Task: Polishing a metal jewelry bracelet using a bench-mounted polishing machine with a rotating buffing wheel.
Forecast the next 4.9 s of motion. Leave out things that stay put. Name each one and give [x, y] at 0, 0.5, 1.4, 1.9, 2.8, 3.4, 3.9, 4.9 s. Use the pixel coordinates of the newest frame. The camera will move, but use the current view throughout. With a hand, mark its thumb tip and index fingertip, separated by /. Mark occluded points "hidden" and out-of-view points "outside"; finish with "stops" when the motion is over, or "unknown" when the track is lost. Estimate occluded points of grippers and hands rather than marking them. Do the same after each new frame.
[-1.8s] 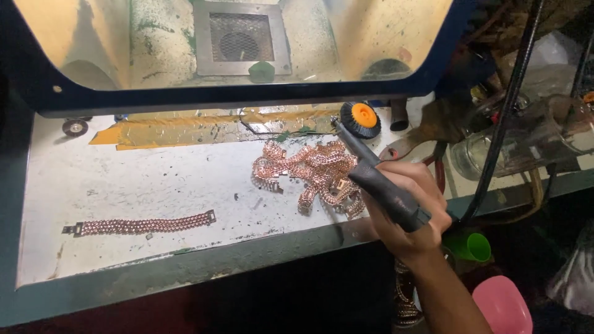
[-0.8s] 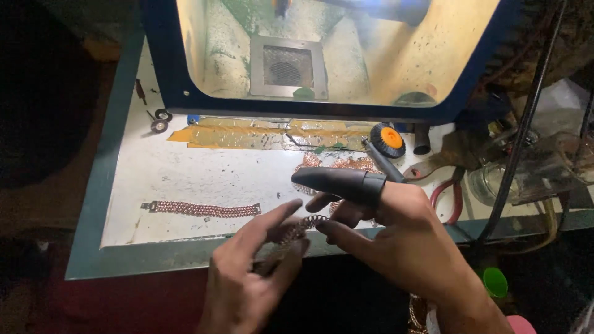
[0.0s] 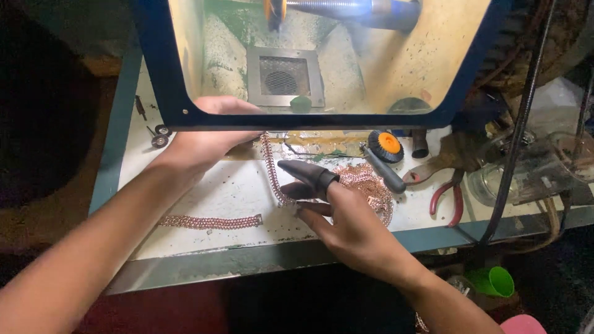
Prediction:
rose-gold chain bracelet: [272, 173] [275, 166] [276, 161] [276, 159] [276, 151] [276, 153] [276, 147] [275, 75]
green polishing compound lump: [301, 105] [301, 105] [286, 72] [282, 66] [271, 45] [271, 42] [279, 47] hidden
left hand: [264, 127]/[266, 117] [272, 109]/[278, 104] [280, 113]/[283, 106] [287, 100]/[278, 85] [282, 101]/[279, 87] [284, 100]/[275, 89] [280, 98]/[274, 88] [275, 55]/[269, 44]
right hand: [297, 213]/[283, 164] [316, 116]/[329, 113] [270, 84]/[284, 59] [271, 76]/[290, 35] [271, 51]/[305, 20] [275, 45]/[315, 19] [279, 52]/[319, 22] [266, 77]/[261, 77]

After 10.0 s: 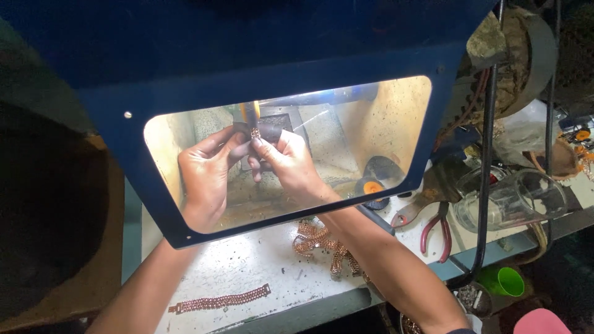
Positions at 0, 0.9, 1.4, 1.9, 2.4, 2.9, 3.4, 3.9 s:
left hand: [246, 131]/[239, 122] [241, 130]/[238, 121] [230, 135]/[234, 122] [230, 142]/[235, 122] [230, 141]/[236, 125] [237, 134]/[237, 125] [235, 138]/[229, 124] [246, 155]/[248, 146]
right hand: [250, 135]/[242, 138] [248, 137]/[241, 139] [248, 133]/[243, 138] [248, 134]/[246, 141] [248, 137]/[246, 147] [246, 137]/[247, 152] [244, 140]/[244, 151] [248, 157]/[244, 159]

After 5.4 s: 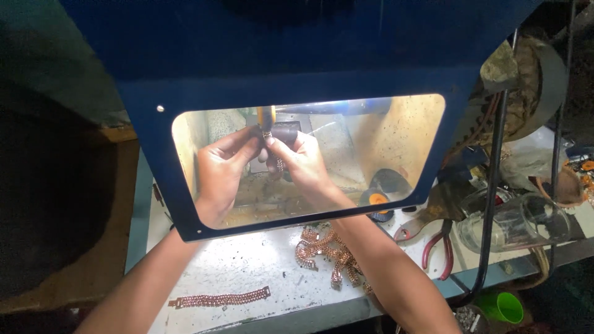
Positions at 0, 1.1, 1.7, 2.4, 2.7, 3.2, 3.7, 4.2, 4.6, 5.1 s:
rose-gold chain bracelet: [272, 148] [272, 153] [271, 147] [269, 141] [269, 140] [268, 139] [268, 139] [269, 136] [270, 139] [266, 133]
left hand: [261, 136]/[258, 124] [261, 134]/[256, 124] [261, 134]/[257, 123] [258, 135]/[254, 124] [257, 135]/[253, 124] [255, 135]/[253, 125] [255, 135]/[252, 124] [255, 136]/[252, 126] [254, 135]/[251, 126] [246, 136]/[246, 126]
right hand: [264, 137]/[261, 144] [262, 135]/[256, 141] [263, 136]/[258, 146] [261, 135]/[255, 147] [261, 138]/[256, 148] [260, 136]/[256, 147] [265, 142]/[259, 143] [264, 134]/[259, 146] [264, 143]/[258, 145] [286, 136]/[281, 137]

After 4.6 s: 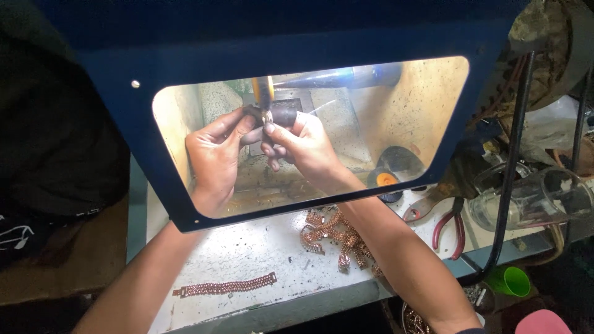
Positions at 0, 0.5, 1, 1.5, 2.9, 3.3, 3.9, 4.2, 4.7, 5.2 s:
rose-gold chain bracelet: [268, 118] [264, 112] [265, 110] [272, 141] [290, 206] [298, 204] [312, 200] [308, 201] [270, 158] [262, 141]
left hand: [251, 114]/[246, 104] [242, 116]/[241, 105] [233, 119]/[237, 106] [259, 141]/[255, 121] [274, 213]/[285, 197] [268, 218]/[279, 205] [267, 221]/[278, 210] [270, 216]/[277, 207] [266, 159]/[270, 145] [252, 132]/[251, 120]
right hand: [262, 123]/[255, 125] [286, 114]/[280, 116] [271, 112]/[282, 91] [270, 150]/[268, 133] [347, 200]/[319, 173] [347, 196]/[315, 180] [349, 194]/[313, 171] [378, 192]/[315, 167] [274, 165]/[279, 149] [259, 153]/[253, 149]

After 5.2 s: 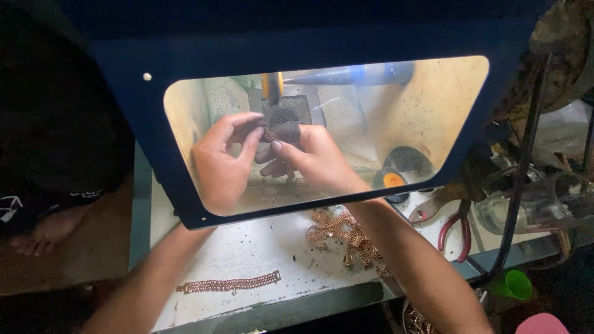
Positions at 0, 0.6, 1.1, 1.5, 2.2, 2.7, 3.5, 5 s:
rose-gold chain bracelet: [270, 137] [279, 132] [281, 132] [281, 129] [277, 116] [277, 118] [277, 115] [270, 115]
left hand: [260, 127]/[259, 115] [263, 110]/[262, 99] [262, 112]/[263, 100] [265, 113]/[265, 100] [267, 110]/[263, 99] [267, 112]/[263, 99] [263, 111]/[258, 98] [268, 114]/[262, 100]
right hand: [267, 149]/[261, 145] [273, 113]/[264, 126] [273, 118]/[265, 127] [272, 118]/[264, 124] [274, 115]/[267, 123] [275, 120]/[270, 123] [271, 116]/[269, 123] [271, 109]/[281, 137]

